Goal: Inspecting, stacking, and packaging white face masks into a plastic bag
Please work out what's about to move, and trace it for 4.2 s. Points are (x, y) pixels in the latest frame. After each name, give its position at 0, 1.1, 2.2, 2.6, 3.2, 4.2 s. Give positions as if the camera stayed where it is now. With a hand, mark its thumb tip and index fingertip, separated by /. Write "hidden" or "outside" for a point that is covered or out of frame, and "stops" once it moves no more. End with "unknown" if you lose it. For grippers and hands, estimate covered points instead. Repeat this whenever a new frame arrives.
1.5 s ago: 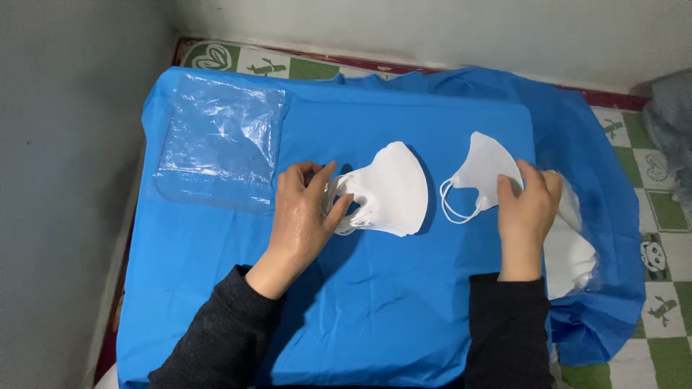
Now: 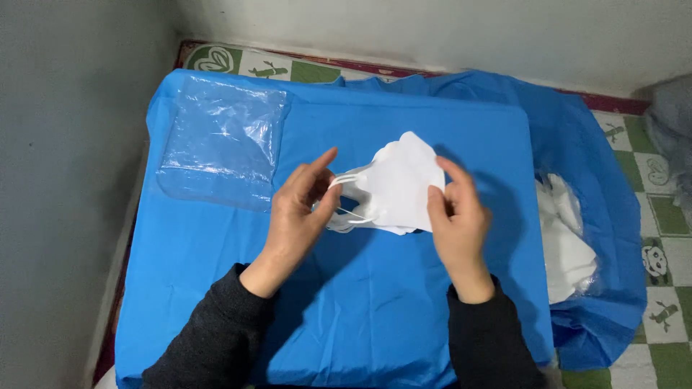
stack of white face masks: (378, 221) (379, 202) (353, 289) (357, 302) (354, 298) (349, 289)
white face mask: (402, 184) (389, 187) hidden hidden hidden hidden
left hand: (337, 190)/(333, 151) (384, 189)/(358, 171) (368, 295)/(357, 265) (347, 292)/(347, 264) (353, 296)/(348, 266) (361, 294)/(350, 274)
right hand: (437, 189)/(444, 165) (400, 192)/(415, 169) (371, 297)/(381, 256) (367, 310)/(399, 258) (363, 316)/(371, 272) (367, 307)/(391, 252)

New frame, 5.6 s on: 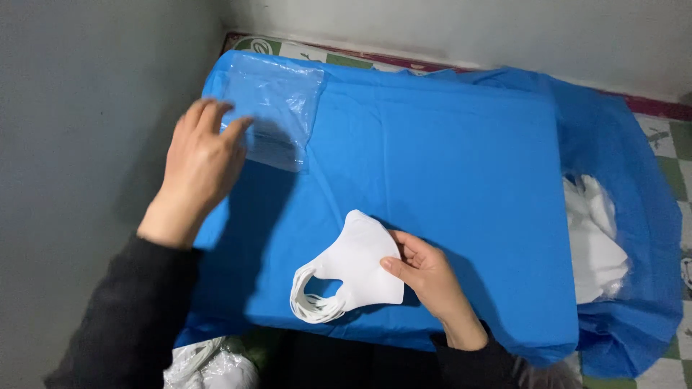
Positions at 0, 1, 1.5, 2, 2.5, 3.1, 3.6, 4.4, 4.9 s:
stack of white face masks: (359, 265) (352, 247) (351, 247) (349, 245) (346, 246) (342, 243) (342, 228) (342, 202) (310, 187)
clear plastic bag: (272, 110) (356, 175) (363, 171) (362, 175) (350, 176) (348, 180) (353, 177) (333, 177) (301, 192)
left hand: (241, 140)/(249, 118) (331, 198)/(335, 192) (342, 201)/(342, 198) (332, 228)/(316, 185) (336, 227)/(333, 231) (336, 223)/(332, 227) (319, 215)/(322, 221) (314, 220)/(318, 203) (329, 258)/(337, 242)
right hand: (382, 260)/(378, 234) (377, 246)/(382, 205) (370, 241)/(356, 221) (375, 247)/(369, 225) (371, 253)/(367, 231) (375, 278)/(351, 235) (380, 234)/(355, 214) (371, 209)/(338, 182) (352, 195)/(302, 168)

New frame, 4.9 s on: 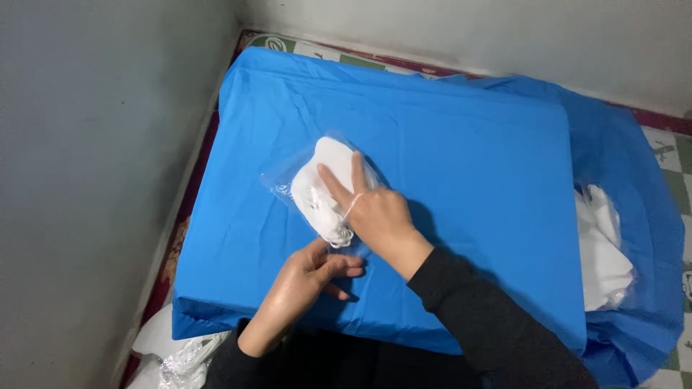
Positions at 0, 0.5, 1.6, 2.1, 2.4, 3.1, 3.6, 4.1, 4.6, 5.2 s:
stack of white face masks: (327, 186) (335, 195) (355, 201) (358, 204) (357, 206) (356, 219) (535, 245) (618, 259) stops
clear plastic bag: (323, 191) (334, 200) (352, 203) (356, 205) (356, 205) (353, 218) (536, 243) (618, 259) stops
left hand: (344, 257)/(352, 241) (323, 265)/(333, 257) (318, 238)/(316, 231) (336, 300)/(327, 242) (325, 239)/(316, 245) (334, 256)/(335, 242) (307, 310)/(307, 255) (159, 283)/(146, 297) (163, 311)/(174, 318) unknown
right hand: (367, 196)/(321, 168) (364, 224)/(342, 184) (376, 289)/(373, 267) (396, 260)/(391, 250) (398, 233)/(394, 238) (397, 234)/(403, 214) (534, 288)/(576, 257) (607, 286)/(633, 269) (608, 295)/(623, 283) (531, 282)/(528, 265)

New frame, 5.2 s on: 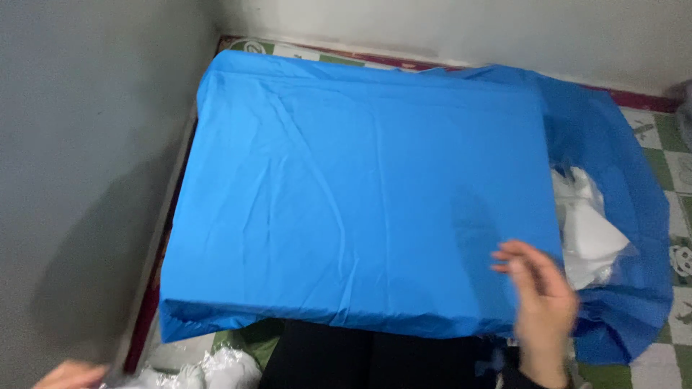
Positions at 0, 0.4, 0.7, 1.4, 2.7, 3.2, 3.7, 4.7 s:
clear plastic bag: hidden (342, 253) (370, 218) (350, 152) (259, 117) stops
stack of white face masks: hidden (348, 254) (383, 220) (372, 230) (484, 141) (489, 125) stops
white face mask: hidden hidden hidden hidden hidden (493, 140) (459, 143) (389, 167)
right hand: (511, 262)/(508, 246) (383, 257)/(386, 215) (402, 243)/(411, 212) (392, 253)/(392, 229) (506, 158)/(524, 140) (506, 159)/(518, 143) (466, 173)/(480, 125) (418, 178)/(408, 164)

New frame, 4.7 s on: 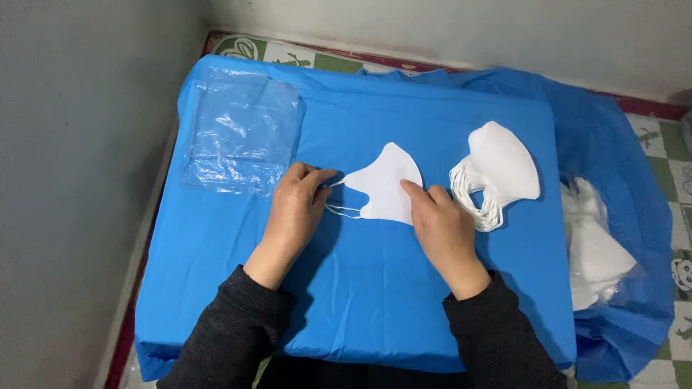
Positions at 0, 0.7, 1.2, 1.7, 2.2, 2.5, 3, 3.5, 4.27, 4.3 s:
white face mask: hidden hidden (502, 161) (499, 162) (478, 169) (412, 181) (393, 183) stops
left hand: (326, 189)/(333, 173) (341, 193)/(337, 171) (341, 191)/(337, 171) (342, 192)/(337, 171) (351, 195)/(348, 161) (365, 212)/(359, 161) (335, 190)/(341, 174) (334, 192)/(335, 179) (343, 193)/(333, 170) (343, 193)/(333, 170)
right hand: (418, 199)/(408, 184) (516, 185)/(550, 158) (514, 186)/(536, 162) (515, 185)/(529, 166) (509, 199)/(514, 190) (450, 199)/(454, 184) (425, 198)/(419, 178) (421, 201)/(416, 186) (515, 184)/(528, 175) (515, 184)/(528, 176)

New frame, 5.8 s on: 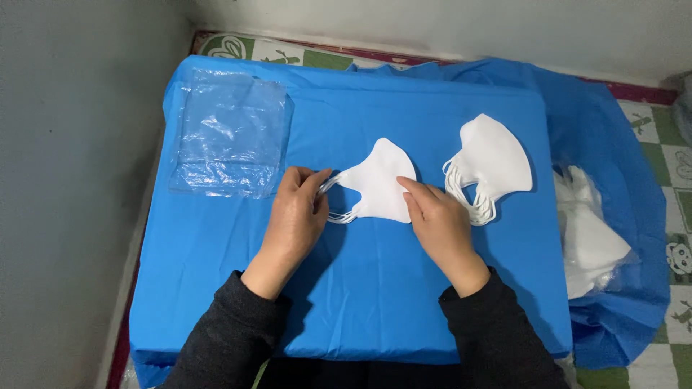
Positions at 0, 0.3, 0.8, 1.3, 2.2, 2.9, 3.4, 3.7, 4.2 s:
white face mask: hidden hidden (490, 153) (491, 153) (488, 153) (493, 152) (491, 152) (434, 188) (386, 179)
left hand: (318, 196)/(328, 172) (327, 191)/(326, 170) (333, 188)/(326, 168) (335, 190)/(327, 168) (334, 190)/(328, 173) (335, 192)/(330, 171) (336, 190)/(331, 166) (358, 221)/(344, 152) (328, 190)/(331, 165)
right hand: (408, 194)/(398, 177) (419, 189)/(414, 171) (510, 172)/(524, 157) (510, 172)/(520, 161) (509, 171)/(522, 159) (512, 171)/(534, 143) (522, 161)/(525, 158) (479, 192)/(482, 182) (420, 183)/(420, 155)

